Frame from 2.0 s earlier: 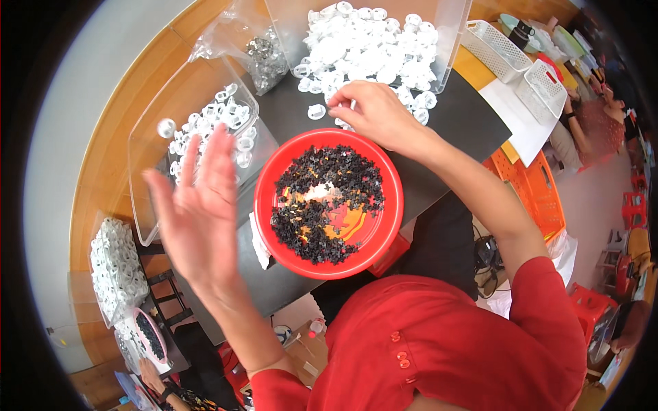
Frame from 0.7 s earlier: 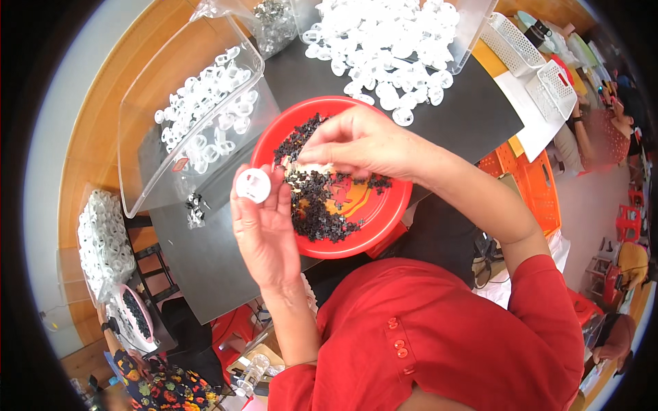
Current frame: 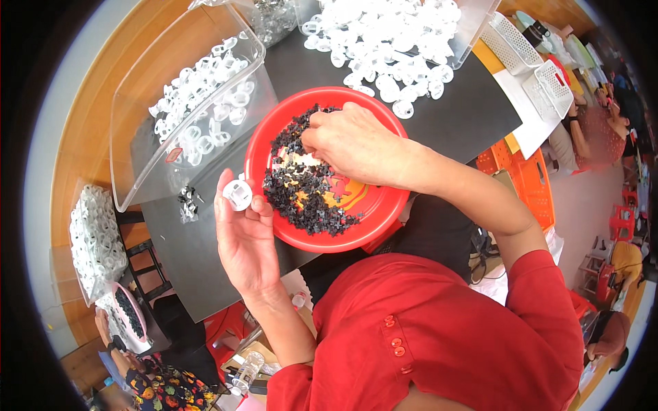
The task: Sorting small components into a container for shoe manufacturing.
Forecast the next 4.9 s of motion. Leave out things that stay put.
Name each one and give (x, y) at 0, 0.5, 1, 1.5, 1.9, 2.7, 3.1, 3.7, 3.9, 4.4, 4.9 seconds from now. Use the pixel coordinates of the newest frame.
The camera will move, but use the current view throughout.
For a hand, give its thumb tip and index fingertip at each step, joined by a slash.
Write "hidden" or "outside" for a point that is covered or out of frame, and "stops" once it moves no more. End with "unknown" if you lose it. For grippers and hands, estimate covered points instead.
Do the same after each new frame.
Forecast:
white round plastic cap: (237, 194) (222, 205) (217, 213) (264, 201) (265, 203) (274, 205) (285, 199) (296, 181) (295, 183) (301, 179) (294, 177)
small metal clip: hidden hidden hidden (276, 180) (280, 177) (289, 179) (301, 187) (298, 180) (298, 182) (301, 181) (293, 177)
left hand: (220, 203)/(227, 172) (204, 217)/(212, 185) (198, 221)/(207, 194) (270, 188)/(269, 179) (281, 188)/(278, 186) (291, 190)/(287, 190) (292, 192)/(296, 186) (277, 185)/(290, 160) (275, 183)/(290, 160) (281, 184)/(286, 155) (290, 185)/(279, 156)
right hand: (322, 155)/(320, 150) (309, 161)/(312, 160) (278, 174)/(272, 170) (290, 176)/(295, 177) (297, 175)/(299, 172) (305, 177)/(301, 174) (317, 181)/(321, 172) (311, 178)/(316, 170) (316, 183)/(312, 176) (319, 173)/(314, 168) (307, 169)/(304, 166)

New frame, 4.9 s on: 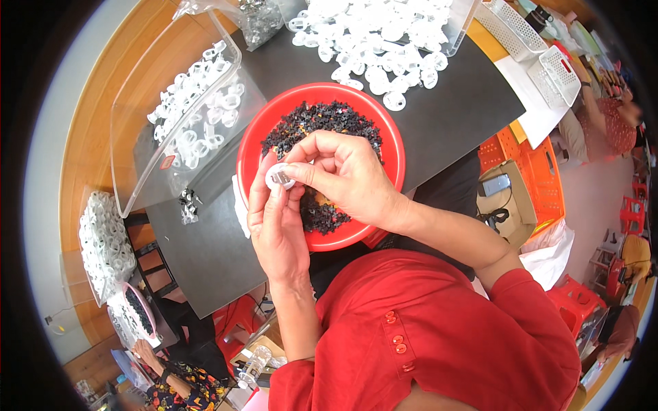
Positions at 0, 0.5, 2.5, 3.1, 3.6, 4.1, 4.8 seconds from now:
white round plastic cap: (280, 178) (278, 180) hidden (309, 177) (304, 177) (295, 181) (129, 102)
left hand: (276, 186)/(267, 157) (273, 184)/(270, 157) (300, 189)/(303, 184) (297, 184)/(297, 157) (294, 190)/(294, 162) (289, 197)/(284, 173) (116, 149)/(157, 107)
right hand: (291, 169)/(289, 167) (298, 171)/(299, 170) (324, 184)/(320, 178) (327, 176)/(332, 171) (324, 184)/(324, 177) (313, 190)/(310, 183) (381, 122)/(377, 116)

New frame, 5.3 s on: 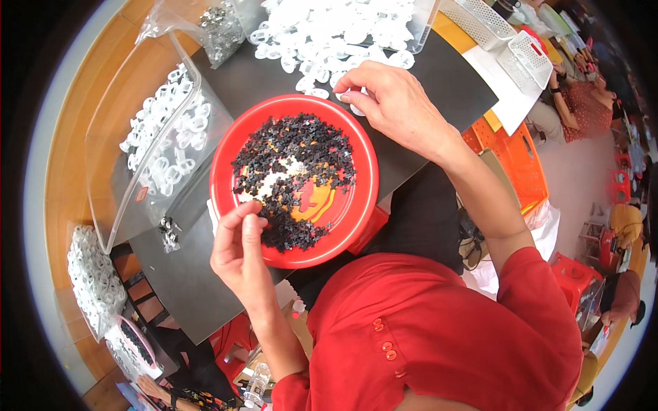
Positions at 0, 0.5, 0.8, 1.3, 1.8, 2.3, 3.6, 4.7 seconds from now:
white round plastic cap: hidden hidden hidden hidden hidden (313, 121) (252, 200) (268, 210)
left hand: (247, 215)/(248, 203) (265, 216)/(264, 206) (263, 217)/(263, 207) (264, 218)/(262, 208) (262, 218)/(263, 209) (273, 214)/(259, 192) (249, 207)/(238, 183) (256, 197)/(256, 195)
right hand: (353, 95)/(349, 89) (316, 134)/(309, 131) (298, 114)/(283, 116) (285, 133)/(286, 131) (348, 75)/(350, 74) (319, 107)/(311, 99) (282, 139)/(290, 133) (266, 192)/(271, 186)

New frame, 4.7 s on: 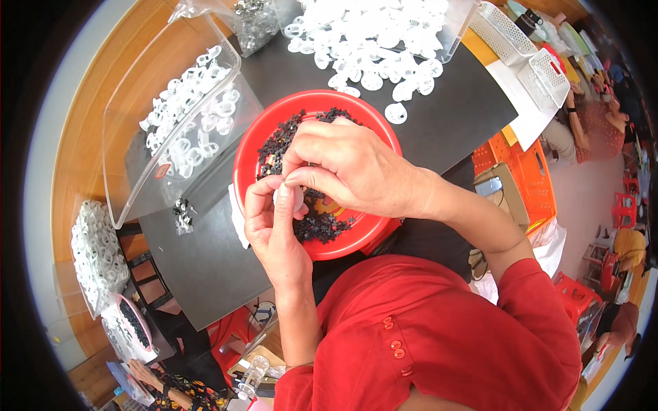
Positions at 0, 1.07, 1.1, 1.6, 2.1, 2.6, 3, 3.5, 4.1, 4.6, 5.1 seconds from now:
white round plastic cap: (295, 198) (288, 187) (287, 187) (297, 186) (286, 193) (229, 203) (233, 204) (231, 213) (313, 201) (310, 193) (306, 185)
small metal clip: (284, 181) (288, 189) (289, 189) (298, 186) (290, 191) hidden hidden hidden hidden hidden hidden
left hand: (285, 184)/(284, 182) (275, 195)/(276, 171) (275, 195)/(276, 171) (282, 193)/(281, 164) (284, 196)/(276, 169) (224, 214)/(215, 183) (228, 214)/(223, 186) (214, 217)/(221, 197) (296, 194)/(304, 186) (300, 195)/(299, 186) (290, 192)/(293, 166)
right hand: (298, 179)/(303, 174) (311, 199)/(307, 193) (311, 201)/(306, 194) (312, 180)/(307, 170) (306, 187)/(301, 181) (320, 213)/(317, 202) (337, 158)/(337, 154) (330, 198)/(328, 194) (319, 181)/(311, 179) (326, 184)/(325, 179) (329, 189)/(330, 182)

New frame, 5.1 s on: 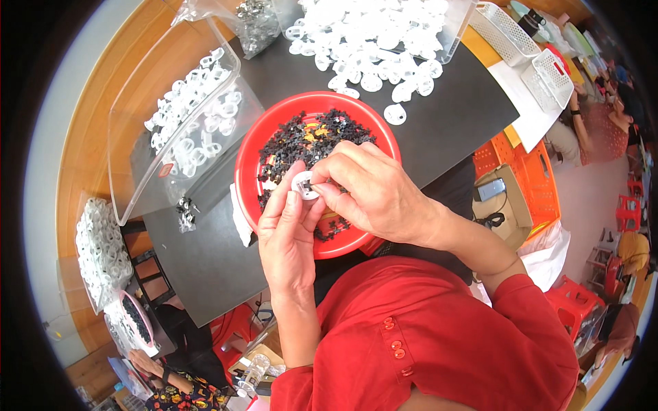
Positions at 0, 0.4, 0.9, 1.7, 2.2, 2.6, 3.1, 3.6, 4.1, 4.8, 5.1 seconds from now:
white round plastic cap: (305, 185) (303, 188) (301, 195) (307, 201) (310, 201) (307, 201) hidden hidden hidden hidden hidden
white round plastic cap: (395, 114) (395, 114) (395, 114) (395, 114) (395, 114) (395, 114) (395, 114) (395, 114) (395, 114) (393, 110) (381, 127)
small black plastic piece: (307, 187) (304, 193) (305, 197) (305, 203) (307, 203) (304, 203) hidden hidden hidden hidden hidden
small metal clip: hidden hidden hidden hidden hidden hidden (295, 134) (314, 173) (335, 165) (441, 131) (419, 125)
left hand: (289, 192)/(293, 166) (286, 197)/(288, 173) (291, 207)/(288, 187) (300, 210)/(295, 188) (303, 208)/(298, 187) (302, 208)/(296, 188) (153, 142)/(126, 128) (310, 180)/(306, 167) (327, 172)/(326, 165) (388, 113)/(388, 101) (368, 128)/(372, 108)
right hand: (327, 189)/(328, 182) (322, 197)/(323, 191) (319, 206)/(317, 195) (303, 124)/(310, 118) (303, 126)/(308, 120) (302, 127)/(307, 121) (302, 134)/(304, 142) (321, 177)/(316, 178) (351, 171)/(353, 166) (444, 144)/(442, 148) (427, 134)/(420, 140)

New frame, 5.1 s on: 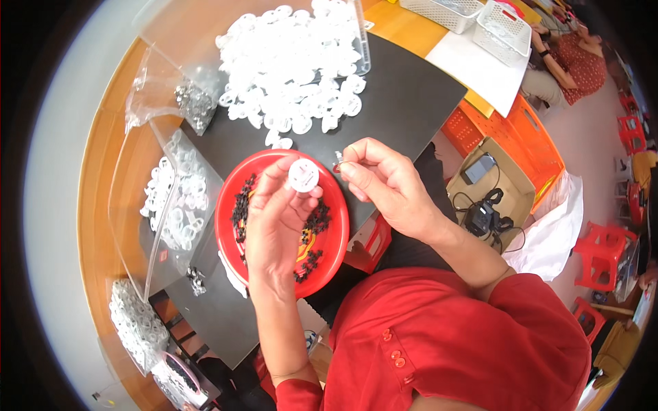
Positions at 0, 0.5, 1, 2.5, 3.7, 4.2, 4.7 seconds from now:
white round plastic cap: (303, 176) (287, 209) (267, 222) (260, 236) (257, 292) (258, 259) (227, 272)
small metal clip: (338, 158) (285, 201) (269, 220) (261, 235) (260, 289) (262, 258) hidden
left hand: (290, 184)/(293, 159) (277, 227)/(274, 199) (270, 232)/(255, 208) (245, 244)/(253, 223) (257, 295)/(242, 263) (259, 264)/(249, 235) (226, 283)/(213, 259)
right hand: (347, 166)/(346, 171) (293, 207)/(296, 208) (277, 220)/(282, 218) (273, 232)/(271, 225) (267, 289)/(267, 282) (271, 259)/(274, 254) (325, 306)/(327, 304)

